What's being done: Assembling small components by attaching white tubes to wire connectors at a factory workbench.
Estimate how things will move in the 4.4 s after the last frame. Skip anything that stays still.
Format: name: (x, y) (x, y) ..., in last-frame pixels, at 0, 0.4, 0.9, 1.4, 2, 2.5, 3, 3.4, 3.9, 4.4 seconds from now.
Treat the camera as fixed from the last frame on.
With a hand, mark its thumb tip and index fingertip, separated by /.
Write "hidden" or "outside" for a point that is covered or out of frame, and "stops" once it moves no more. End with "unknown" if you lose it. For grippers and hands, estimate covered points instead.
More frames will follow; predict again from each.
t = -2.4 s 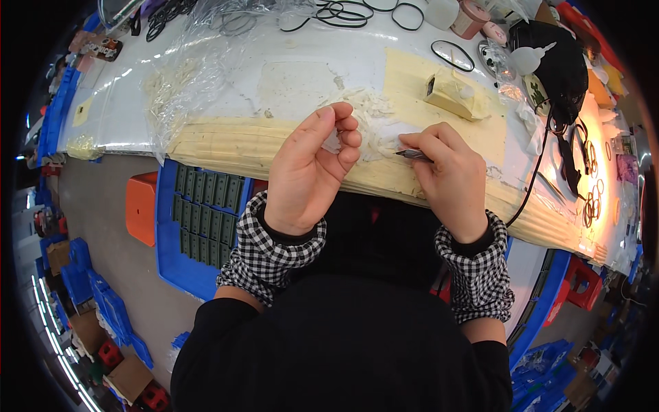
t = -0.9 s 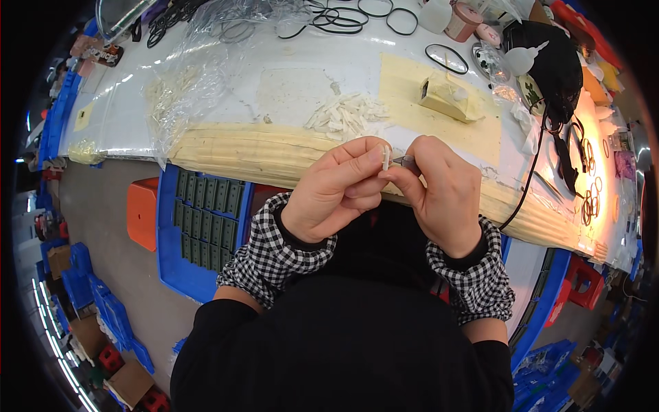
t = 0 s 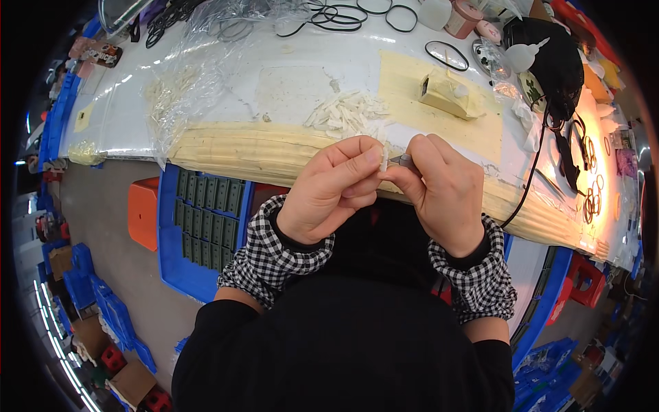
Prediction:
small metal trimming blade: (403, 161) (402, 164) (401, 164) (401, 162) (402, 141) (404, 140) (438, 154) (414, 159) (401, 170) (397, 176)
small white plastic piece: hidden hidden hidden hidden hidden hidden (392, 134) (384, 156) (384, 173) (382, 179)
left hand: (370, 149)/(380, 163) (370, 150)/(379, 159) (370, 151)/(371, 162) (370, 151)/(371, 162) (318, 117)/(344, 115) (336, 121)/(351, 117) (379, 133)/(385, 129) (372, 140)/(379, 153) (375, 155)/(380, 167) (376, 159)/(381, 168)
right hand: (379, 171)/(416, 165) (379, 173)/(418, 166) (379, 173)/(419, 165) (379, 171)/(420, 166) (406, 145)/(401, 134) (402, 143)/(404, 133) (408, 145)/(406, 133) (383, 185)/(417, 164) (376, 192)/(411, 175) (375, 196)/(408, 180)

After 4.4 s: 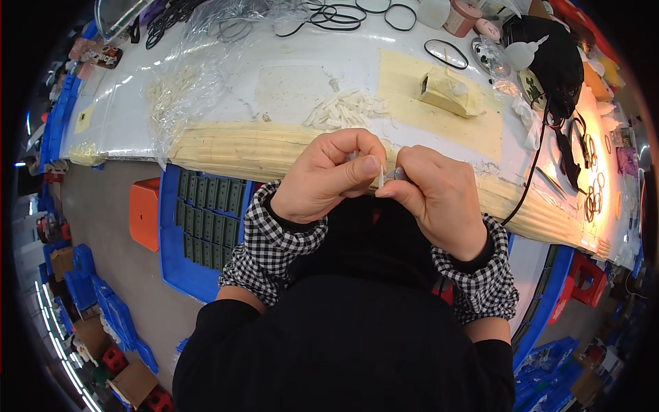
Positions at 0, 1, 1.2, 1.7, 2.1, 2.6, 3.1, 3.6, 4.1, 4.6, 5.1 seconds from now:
small metal trimming blade: (396, 174) (396, 176) (417, 152) (391, 151) (433, 158) (403, 161) (400, 166) (397, 168) (397, 169) (398, 170) (404, 129)
handful of small white plastic pieces: hidden hidden hidden (320, 149) (345, 151) hidden hidden hidden hidden hidden (322, 146)
small white plastic piece: (381, 177) (381, 178) (364, 153) hidden hidden hidden hidden hidden hidden hidden hidden
small white plastic piece: hidden hidden hidden hidden (389, 149) (384, 165) (383, 168) (381, 172) (381, 171) (382, 171) hidden
left hand: (375, 157)/(381, 167) (374, 160)/(381, 167) (348, 135)/(359, 147) (326, 116)/(341, 108) (372, 143)/(386, 142) (371, 148)/(384, 156) (371, 151)/(381, 159) (370, 155)/(375, 164) (371, 154)/(375, 162) (370, 152)/(376, 162) (319, 116)/(339, 109)
right hand: (374, 195)/(407, 178) (374, 198)/(405, 181) (391, 171)/(417, 164) (392, 156)/(399, 150) (396, 160)/(405, 155) (376, 184)/(414, 169) (375, 187)/(410, 172) (374, 190)/(409, 175) (373, 190)/(409, 173) (374, 188)/(409, 175) (410, 136)/(409, 127)

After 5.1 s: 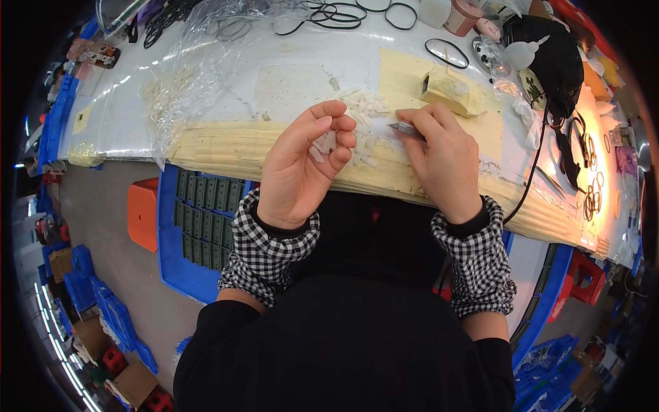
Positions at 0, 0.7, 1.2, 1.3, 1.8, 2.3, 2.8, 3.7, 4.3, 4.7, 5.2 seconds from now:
small metal trimming blade: (406, 129) (432, 153) (410, 153) (404, 157) (398, 159) (395, 165) (394, 165) (397, 168) (394, 134) (448, 146) (407, 158)
handful of small white plastic pieces: (323, 146) (339, 147) hidden hidden hidden hidden hidden hidden (308, 143) hidden hidden
small white plastic piece: hidden (388, 141) (377, 152) (380, 156) (381, 163) (379, 166) (378, 168) (379, 168) hidden hidden hidden
small white plastic piece: hidden hidden hidden hidden hidden hidden hidden hidden hidden (393, 134) (379, 157)
left hand: (320, 116)/(340, 109) (371, 137)/(380, 129) (366, 134)/(378, 143) (366, 138)/(378, 148) (370, 145)/(379, 153) (370, 147)/(377, 156) (368, 149)/(375, 158) (365, 145)/(374, 157) (301, 113)/(322, 104) (355, 127)/(376, 122) (365, 135)/(379, 148)
right hand: (412, 136)/(410, 126) (400, 148)/(406, 146) (381, 177)/(410, 159) (376, 180)/(412, 162) (372, 179)/(411, 165) (372, 183)/(408, 168) (372, 184)/(406, 168) (374, 185)/(407, 171) (400, 142)/(398, 132) (400, 137)/(406, 132) (375, 180)/(412, 161)

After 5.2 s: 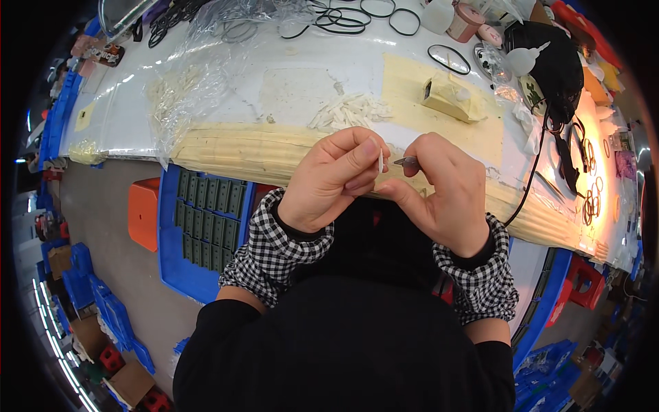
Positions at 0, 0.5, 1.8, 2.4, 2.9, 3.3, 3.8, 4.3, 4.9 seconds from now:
small metal trimming blade: (408, 162) (398, 164) (399, 167) (400, 163) (400, 164) (401, 166) (424, 150) (385, 158) (388, 199)
small white plastic piece: (381, 161) (381, 167) (381, 171) (384, 167) (385, 168) (386, 168) (350, 141) hidden hidden
right hand: (377, 183)/(412, 165) (372, 186)/(413, 174) (372, 188)/(412, 173) (373, 184)/(415, 172) (374, 184)/(410, 168) (376, 185)/(407, 167) (395, 163)/(418, 154) (393, 160)/(387, 148) (396, 168)/(394, 149)

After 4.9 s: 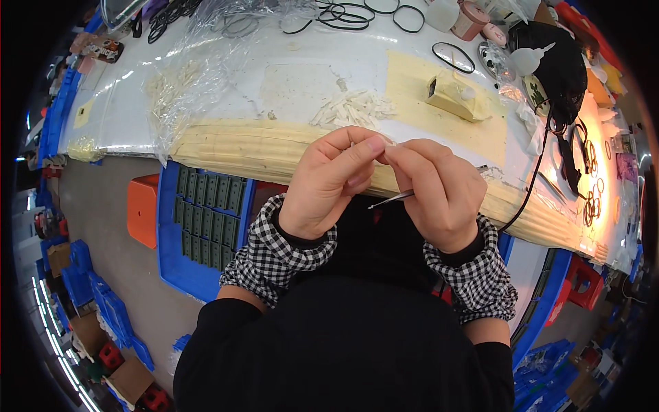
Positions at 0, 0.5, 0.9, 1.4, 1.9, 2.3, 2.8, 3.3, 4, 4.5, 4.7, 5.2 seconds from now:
small metal trimming blade: (393, 199) (405, 161) (403, 162) (400, 166) (400, 166) (401, 166) (400, 166) (413, 158) (423, 144) (426, 149) (437, 161) (440, 164)
handful of small white plastic pieces: hidden hidden hidden hidden hidden hidden hidden (340, 153) (323, 147) (335, 151) (340, 152) (342, 153)
small white plastic piece: (389, 144) (386, 163) (385, 165) (384, 167) (384, 168) (383, 169) (382, 171) (380, 159) hidden hidden hidden hidden
small white plastic piece: hidden hidden hidden hidden hidden hidden hidden hidden hidden (391, 134) (386, 144) (390, 151)
left hand: (371, 140)/(382, 146) (372, 145)/(383, 155) (372, 146)/(384, 154) (373, 146)/(382, 156) (372, 149)/(382, 156) (371, 148)/(380, 158) (371, 150)/(379, 160) (365, 140)/(370, 153) (317, 117)/(335, 116) (349, 132)/(362, 125) (372, 142)/(383, 136) (371, 145)/(384, 141)
right hand: (401, 167)/(400, 147) (379, 180)/(417, 170) (379, 181)/(416, 169) (378, 183)/(411, 171) (377, 183)/(411, 170) (377, 184)/(412, 170) (377, 184)/(411, 172) (383, 175)/(413, 164) (423, 146)/(421, 135) (404, 145)/(403, 134) (403, 154)/(402, 147) (402, 156)/(411, 141)

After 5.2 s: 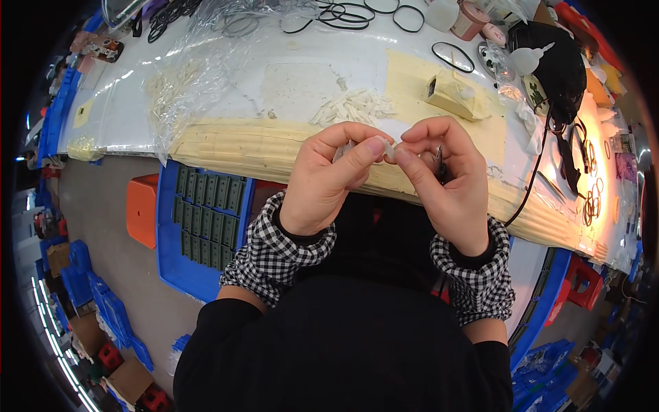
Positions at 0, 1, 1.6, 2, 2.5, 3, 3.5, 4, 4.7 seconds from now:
small metal trimming blade: (440, 163) (420, 173) (401, 166) stops
small white plastic piece: (390, 150) (383, 152) (383, 171) (383, 174) stops
left hand: (372, 144)/(384, 140) (368, 137)/(380, 143) (374, 149)/(377, 165) (375, 150)/(379, 167) (375, 154)/(379, 169) (375, 153)/(377, 169) (373, 156)/(370, 170) (372, 156)/(371, 170) (371, 154)/(374, 164)
right hand: (402, 155)/(412, 140) (384, 168)/(399, 153) (377, 186)/(415, 172) (377, 186)/(409, 172) (375, 189)/(408, 174) (374, 189)/(409, 175) (374, 192)/(412, 176) stops

